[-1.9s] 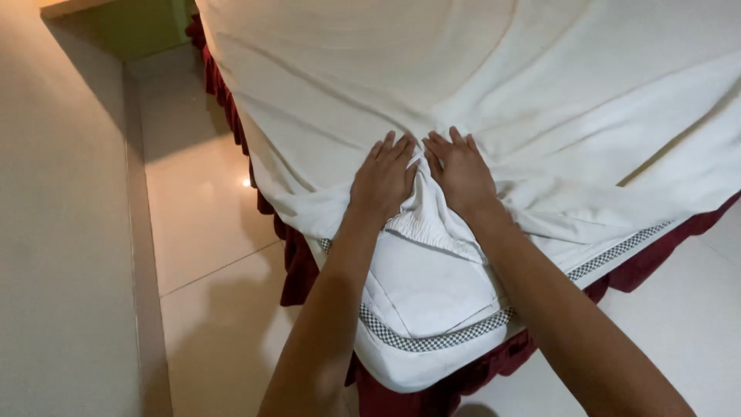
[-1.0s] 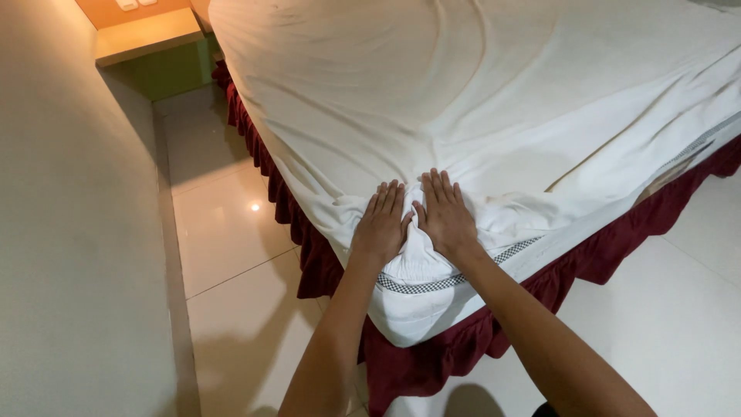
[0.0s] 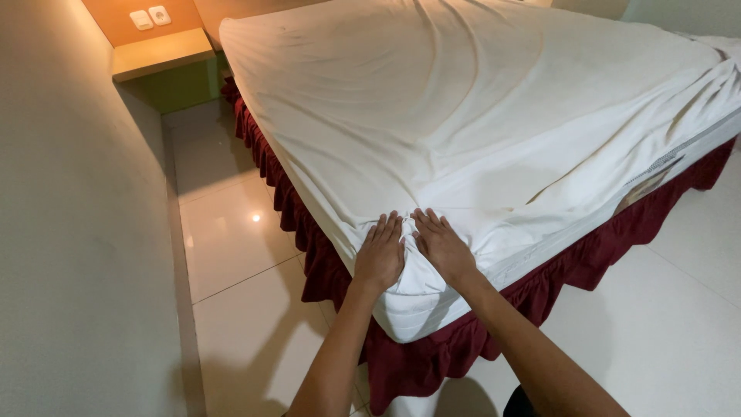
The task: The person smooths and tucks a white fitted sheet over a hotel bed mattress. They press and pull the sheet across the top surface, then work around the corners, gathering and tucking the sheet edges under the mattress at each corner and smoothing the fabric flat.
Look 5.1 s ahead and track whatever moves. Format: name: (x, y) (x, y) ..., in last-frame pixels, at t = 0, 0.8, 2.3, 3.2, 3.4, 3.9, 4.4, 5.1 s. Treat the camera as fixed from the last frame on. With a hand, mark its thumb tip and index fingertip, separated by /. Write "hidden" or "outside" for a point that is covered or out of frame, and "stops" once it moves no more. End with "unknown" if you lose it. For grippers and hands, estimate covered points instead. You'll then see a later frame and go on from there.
white fitted sheet: (457, 122) (459, 125) (450, 122) (454, 130) (455, 123) (466, 114) (475, 70) (475, 70)
left hand: (404, 241)/(398, 219) (399, 266)/(397, 243) (401, 210)/(389, 188) (392, 221)/(392, 210) (394, 222)/(387, 202) (393, 202)/(383, 184) (404, 46)/(381, 28) outside
right hand: (414, 237)/(414, 215) (415, 264)/(413, 244) (416, 206)/(421, 185) (419, 214)/(416, 208) (417, 214)/(415, 204) (415, 197)/(419, 182) (491, 21)/(494, 8) outside

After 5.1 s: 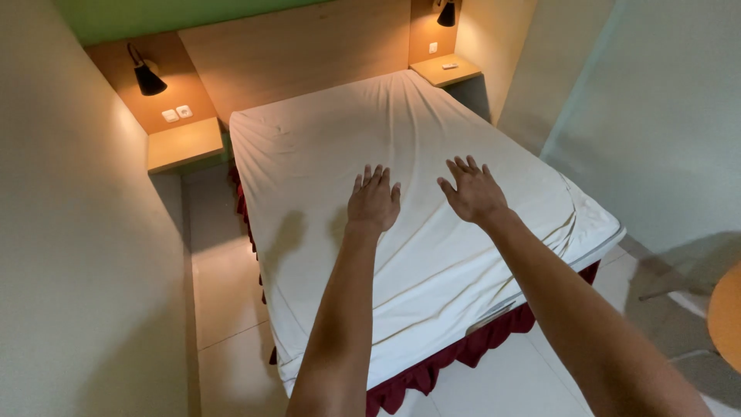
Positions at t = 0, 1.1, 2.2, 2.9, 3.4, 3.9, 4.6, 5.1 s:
white fitted sheet: (399, 208) (399, 208) (399, 208) (399, 208) (438, 210) (429, 199) (421, 174) (431, 177)
left hand: (397, 186)/(384, 169) (668, 103)/(656, 92) (594, 76)/(579, 72) (526, 131)/(510, 131) (514, 148)/(499, 143) (511, 150)/(496, 145) (509, 148)/(499, 144) (522, 136)/(513, 135)
right hand: (441, 181)/(452, 160) (737, 108)/outside (656, 64)/(655, 60) (549, 105)/(541, 101) (517, 148)/(510, 137) (513, 149)/(505, 138) (516, 141)/(508, 134) (525, 140)/(515, 126)

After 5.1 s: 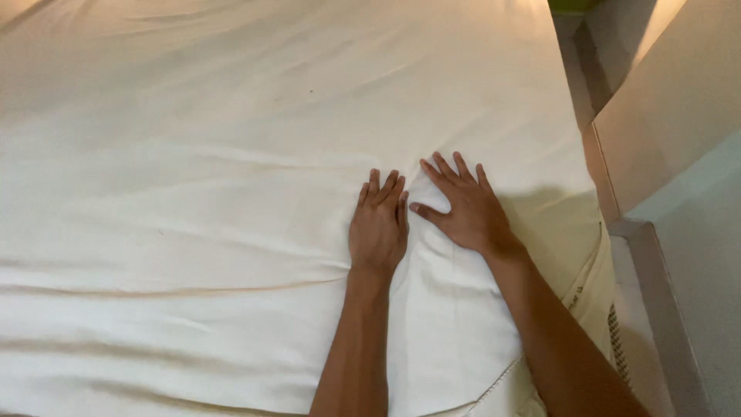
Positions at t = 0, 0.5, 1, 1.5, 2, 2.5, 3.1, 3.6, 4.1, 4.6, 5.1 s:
white fitted sheet: (289, 174) (287, 158) (292, 140) (288, 147) (295, 157) (287, 161) (292, 154) (301, 148) (307, 149) (301, 158) (298, 154)
left hand: (404, 194)/(401, 178) (414, 204)/(391, 173) (400, 204)/(398, 187) (390, 211)/(387, 194) (400, 233)/(400, 216) (402, 253)/(401, 237) (407, 273)/(404, 248) (465, 274)/(455, 232) (483, 279)/(473, 241) (476, 281)/(473, 247) (475, 293)/(486, 260)
right hand: (412, 208)/(424, 160) (433, 198)/(426, 192) (411, 210)/(403, 187) (403, 211)/(396, 205) (418, 228)/(411, 222) (422, 249)/(414, 235) (421, 270)/(416, 249) (465, 242)/(508, 212) (486, 252)/(535, 228) (495, 257)/(507, 238) (509, 273)/(510, 256)

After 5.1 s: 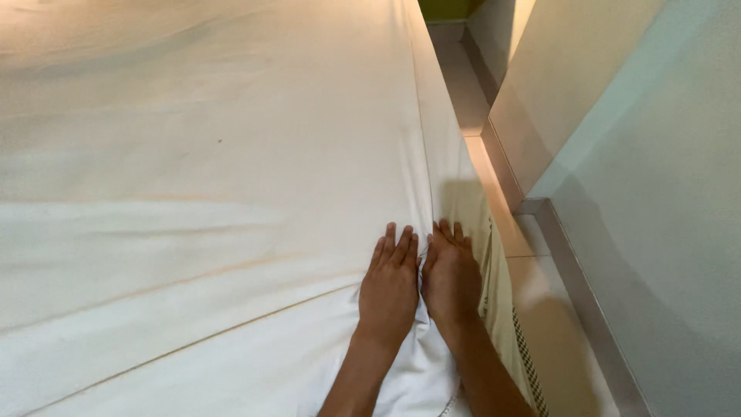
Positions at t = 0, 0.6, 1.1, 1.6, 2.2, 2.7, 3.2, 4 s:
white fitted sheet: (232, 180) (235, 170) (234, 165) (228, 167) (204, 172) (197, 179) (184, 194) (96, 166)
left hand: (409, 266)/(413, 236) (427, 260)/(419, 230) (450, 238)/(434, 207) (448, 253)/(439, 222) (464, 271)/(454, 237) (447, 307)/(432, 262) (358, 357)/(343, 316) (283, 323)/(271, 289)
right hand: (433, 242)/(433, 227) (446, 229)/(449, 214) (458, 223)/(465, 217) (450, 244)/(456, 238) (462, 264)/(468, 266) (418, 269)/(423, 242) (395, 326)/(411, 285) (343, 295)/(358, 254)

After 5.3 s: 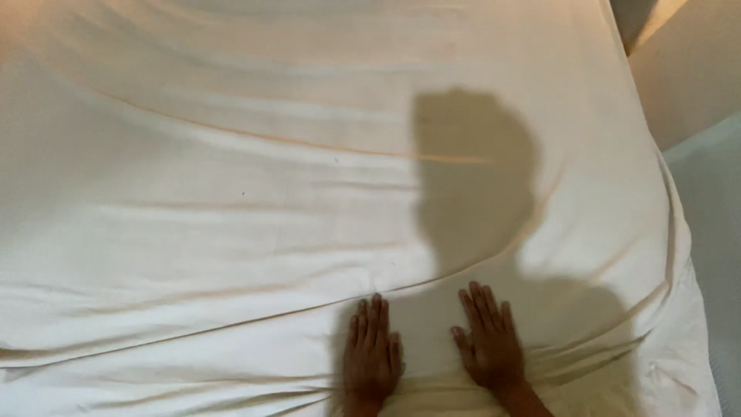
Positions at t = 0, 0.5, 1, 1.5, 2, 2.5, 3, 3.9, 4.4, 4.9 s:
white fitted sheet: (336, 174) (323, 237) (336, 262) (356, 271) (339, 310) (345, 296) (333, 287) (328, 297) (312, 302) (341, 277)
left hand: (394, 336)/(382, 303) (380, 351)/(368, 314) (392, 375)/(373, 328) (395, 353)/(397, 326) (397, 408)/(389, 369) (359, 389)/(353, 350) (357, 381)/(355, 347) (358, 382)/(360, 351) (356, 381)/(355, 352) (468, 387)/(462, 350)
right hand: (457, 329)/(467, 291) (443, 353)/(461, 318) (428, 383)/(464, 342) (460, 373)/(461, 349) outside/(452, 382) (405, 405)/(423, 366) (400, 397)/(412, 359) (413, 407)/(409, 384) outside/(403, 401) (526, 376)/(538, 351)

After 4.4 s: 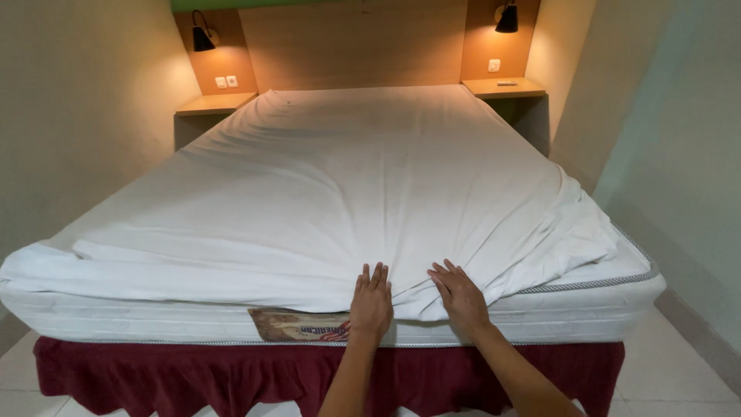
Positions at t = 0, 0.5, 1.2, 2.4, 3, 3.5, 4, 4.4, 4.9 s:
white fitted sheet: (353, 191) (368, 190) (382, 201) (365, 193) (313, 169) (292, 173) (296, 171) (309, 170) (323, 174)
left hand: (390, 284)/(385, 266) (477, 261)/(464, 240) (528, 276)/(523, 257) (373, 257)/(367, 243) (311, 243)/(308, 225) (307, 248)/(305, 229) (303, 247)/(310, 230) (306, 253)/(310, 234) (311, 264)/(316, 246)
right hand: (436, 280)/(430, 272) (515, 243)/(518, 231) (532, 263)/(526, 251) (546, 287)/(543, 274) (321, 242)/(330, 225) (314, 252)/(325, 233) (322, 245)/(322, 241) (322, 254)/(324, 244) (340, 266)/(338, 258)

